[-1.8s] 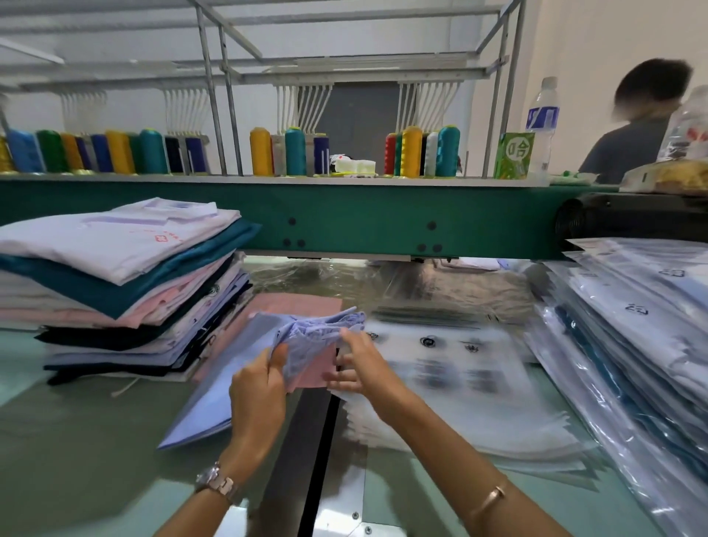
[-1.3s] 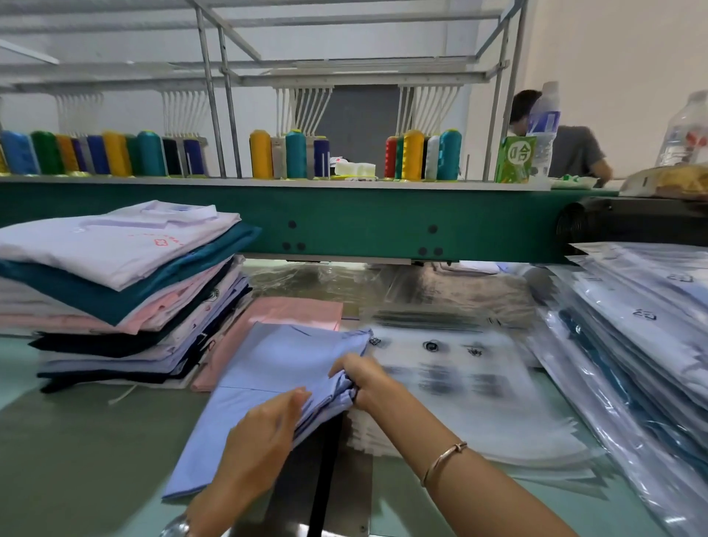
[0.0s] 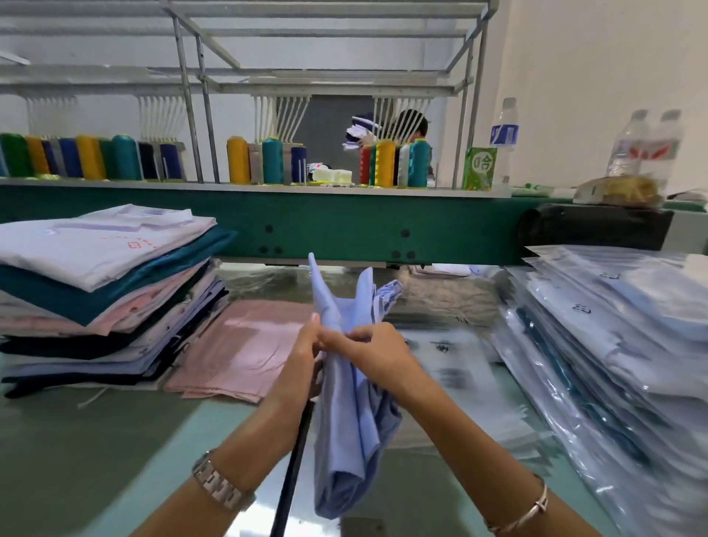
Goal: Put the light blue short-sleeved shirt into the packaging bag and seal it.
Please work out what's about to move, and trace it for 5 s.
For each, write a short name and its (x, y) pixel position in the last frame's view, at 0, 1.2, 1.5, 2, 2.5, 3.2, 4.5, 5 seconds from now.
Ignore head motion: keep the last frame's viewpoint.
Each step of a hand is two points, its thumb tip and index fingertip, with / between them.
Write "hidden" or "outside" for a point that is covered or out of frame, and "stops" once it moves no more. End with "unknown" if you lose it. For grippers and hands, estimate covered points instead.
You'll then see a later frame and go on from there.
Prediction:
light blue shirt: (352, 399) (514, 441) (505, 436) (505, 448) (488, 462) (482, 453) hidden (406, 362)
clear printed packaging bag: (426, 376) (407, 382) (404, 379) (391, 383) (416, 363) (430, 355) (416, 359) (408, 355)
left hand: (319, 314)/(348, 340) (369, 397)/(367, 397) (371, 396)/(366, 395) (350, 381)/(371, 381) (344, 369)/(375, 342) (374, 380)/(392, 325) (387, 352)/(448, 314) (370, 363)/(438, 324)
right hand: (318, 325)/(367, 356) (495, 382)/(539, 403) (499, 386)/(511, 406) (511, 418)/(499, 425) (515, 469)/(494, 469) (517, 468)/(502, 472) unknown

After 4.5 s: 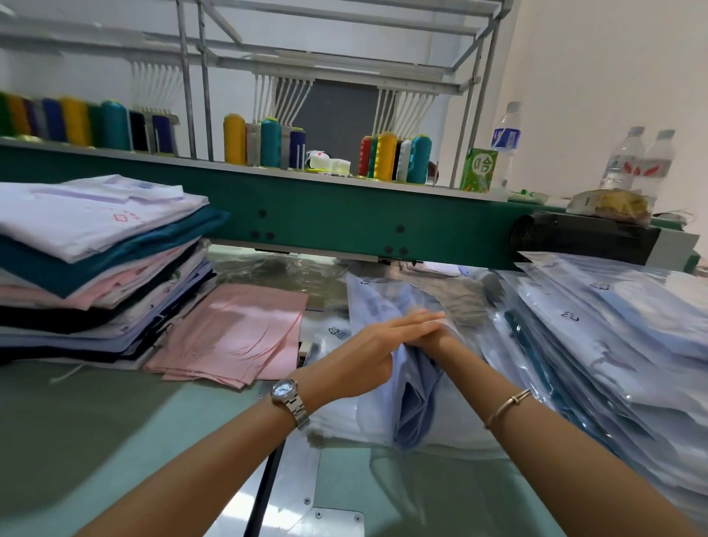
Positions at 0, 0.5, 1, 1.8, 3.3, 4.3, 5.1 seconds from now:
light blue shirt: hidden (390, 356) (383, 370) (382, 357) (385, 362) stops
clear printed packaging bag: (404, 354) (396, 350) (390, 371) (383, 369) (382, 383) (381, 376) (384, 377)
left hand: (374, 345)/(438, 312) (356, 355)/(428, 321) (301, 394)/(323, 340) (280, 489)/(305, 425) (346, 323)/(335, 311) (376, 397)/(363, 375) (482, 451)/(482, 444)

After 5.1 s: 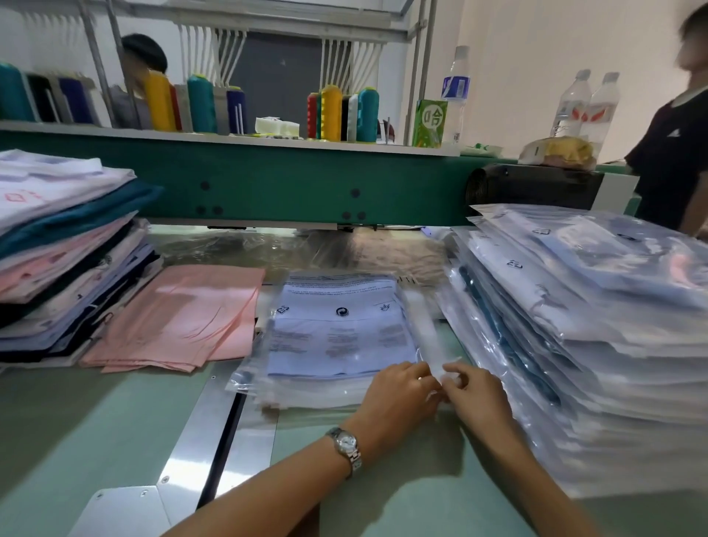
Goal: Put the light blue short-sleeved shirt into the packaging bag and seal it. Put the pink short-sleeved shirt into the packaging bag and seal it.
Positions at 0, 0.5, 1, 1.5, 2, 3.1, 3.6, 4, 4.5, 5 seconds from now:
light blue shirt: (341, 330) (341, 330) (341, 330) (341, 330) (342, 330) (338, 204) (623, 171) outside (681, 242) (636, 229)
clear printed packaging bag: (341, 343) (339, 341) (335, 342) (328, 342) (334, 339) (329, 212) (640, 175) outside (686, 252) (495, 214)
left hand: (436, 403)/(436, 396) (400, 389)/(399, 402) (285, 376)/(276, 389) (247, 382)/(236, 380) (272, 331)/(251, 348) (240, 181)/(243, 189) (472, 152)/(468, 160) (561, 201)/(557, 212) (536, 227)/(538, 256) (384, 308)/(389, 305)
right hand: (444, 378)/(442, 365) (448, 387)/(444, 374) (458, 385)/(445, 378) (449, 384)/(443, 383) (408, 328)/(411, 340) (418, 164)/(428, 166) (674, 135)/(693, 146) outside outside (439, 220)/(432, 224)

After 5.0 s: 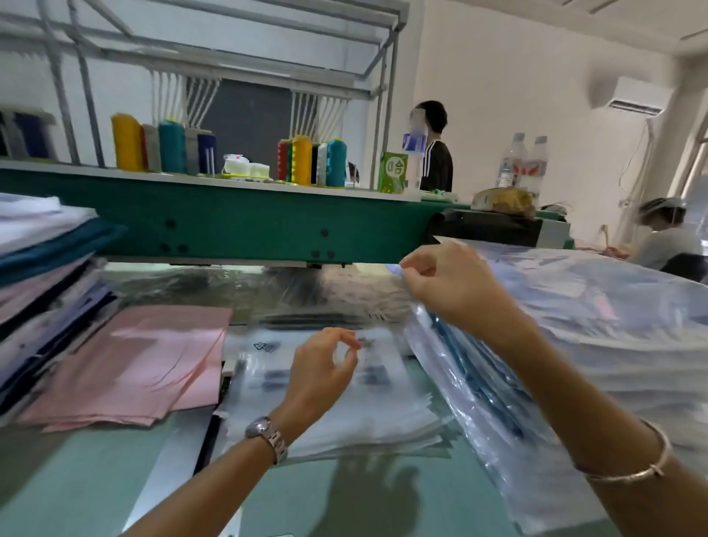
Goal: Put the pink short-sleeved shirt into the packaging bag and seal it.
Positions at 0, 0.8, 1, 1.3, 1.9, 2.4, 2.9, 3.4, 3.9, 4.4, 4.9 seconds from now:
clear printed packaging bag: (332, 382) (321, 384) (322, 384) (323, 386) (322, 383) (303, 375) (310, 375) (307, 376) (309, 368) (308, 365) (314, 369)
left hand: (353, 350)/(358, 347) (218, 413)/(238, 402) (222, 414)/(234, 400) (236, 414)/(236, 406) (228, 412)/(233, 410) (203, 399)/(206, 400) (209, 407)/(211, 399) (206, 406)/(208, 397) (289, 457)/(299, 420) (281, 451)/(288, 430) (197, 407)/(190, 395)
right hand: (403, 269)/(397, 272) (284, 425)/(284, 419) (301, 408)/(301, 421) (276, 413)/(273, 406) (258, 413)/(262, 410) (403, 410)/(387, 400) (405, 408)/(400, 399) (304, 401)/(303, 400) (317, 388)/(307, 385) (321, 391)/(313, 367) (327, 396)/(315, 383)

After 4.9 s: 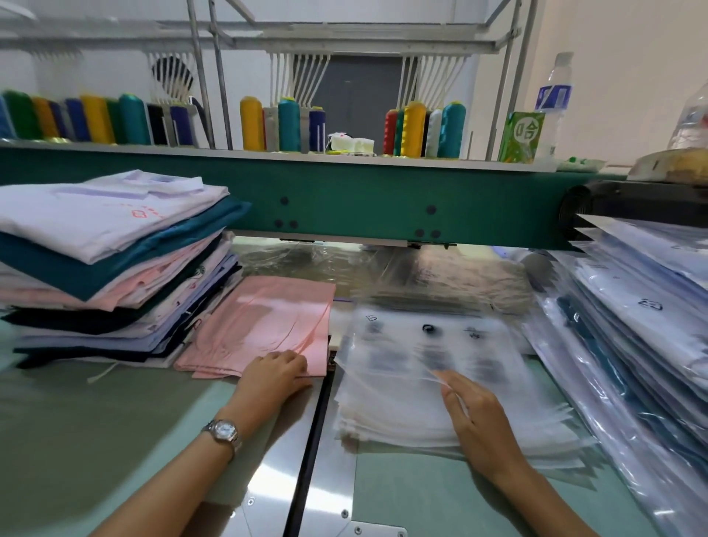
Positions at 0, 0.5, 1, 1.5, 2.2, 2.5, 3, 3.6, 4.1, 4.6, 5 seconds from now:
pink shirt: (262, 324) (264, 322) (262, 336) (281, 370) (297, 388) (303, 381) (387, 373) (559, 440) (583, 475) (584, 486) (582, 509)
clear printed packaging bag: (431, 357) (429, 357) (444, 368) (444, 368) (444, 368) (444, 368) (444, 368) (444, 368) (431, 376) (409, 380) (461, 360)
left hand: (314, 374)/(306, 362) (298, 360)/(287, 362) (290, 326)/(285, 331) (315, 377)/(315, 387) (258, 378)/(250, 386) (286, 350)/(292, 334) (406, 335)/(413, 332) (445, 392)/(452, 375) (413, 402)/(412, 401) (415, 382)/(408, 382) (393, 374)/(396, 383)
right hand: (444, 387)/(430, 371) (441, 392)/(428, 379) (383, 348)/(370, 345) (341, 360)/(354, 328) (354, 389)/(332, 365) (332, 362)/(313, 353) (368, 294)/(376, 314) (534, 376)/(561, 393) (564, 413)/(576, 437) (569, 444)/(575, 460) (605, 518)/(597, 528)

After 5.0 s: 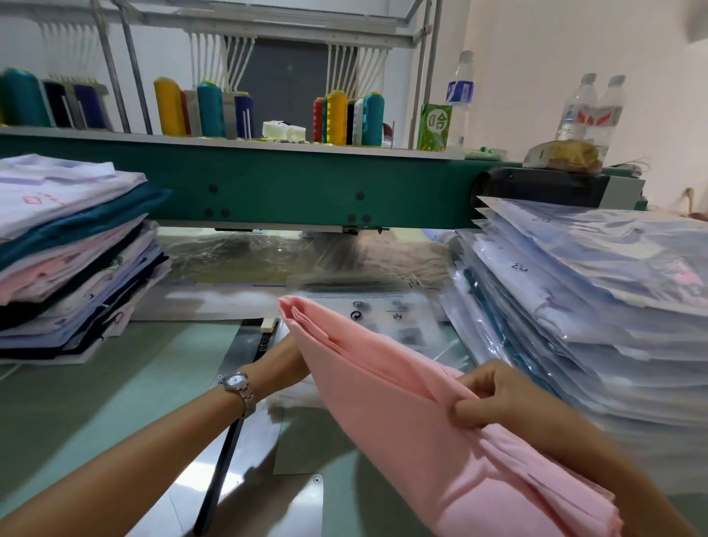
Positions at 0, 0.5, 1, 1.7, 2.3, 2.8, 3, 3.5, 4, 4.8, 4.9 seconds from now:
pink shirt: (442, 426) (454, 423) (439, 416) (390, 365) (364, 337) (370, 339) (374, 338) (359, 324) stops
clear printed packaging bag: (371, 327) (371, 324) (360, 335) (364, 344) (365, 348) (363, 346) (365, 344) (367, 339) (375, 354) (367, 352) (368, 347)
left hand: (315, 347)/(313, 351) (333, 337)/(356, 305) (331, 332)/(378, 299) (338, 330)/(397, 296) (314, 374)/(385, 338) (284, 401)/(309, 354) (286, 402)/(314, 358) (324, 308)/(328, 295) (334, 310)/(325, 287) (339, 312)/(322, 280) (344, 332)/(332, 299)
right hand: (457, 429)/(455, 440) (452, 415)/(445, 428) (405, 369)/(427, 377) unknown

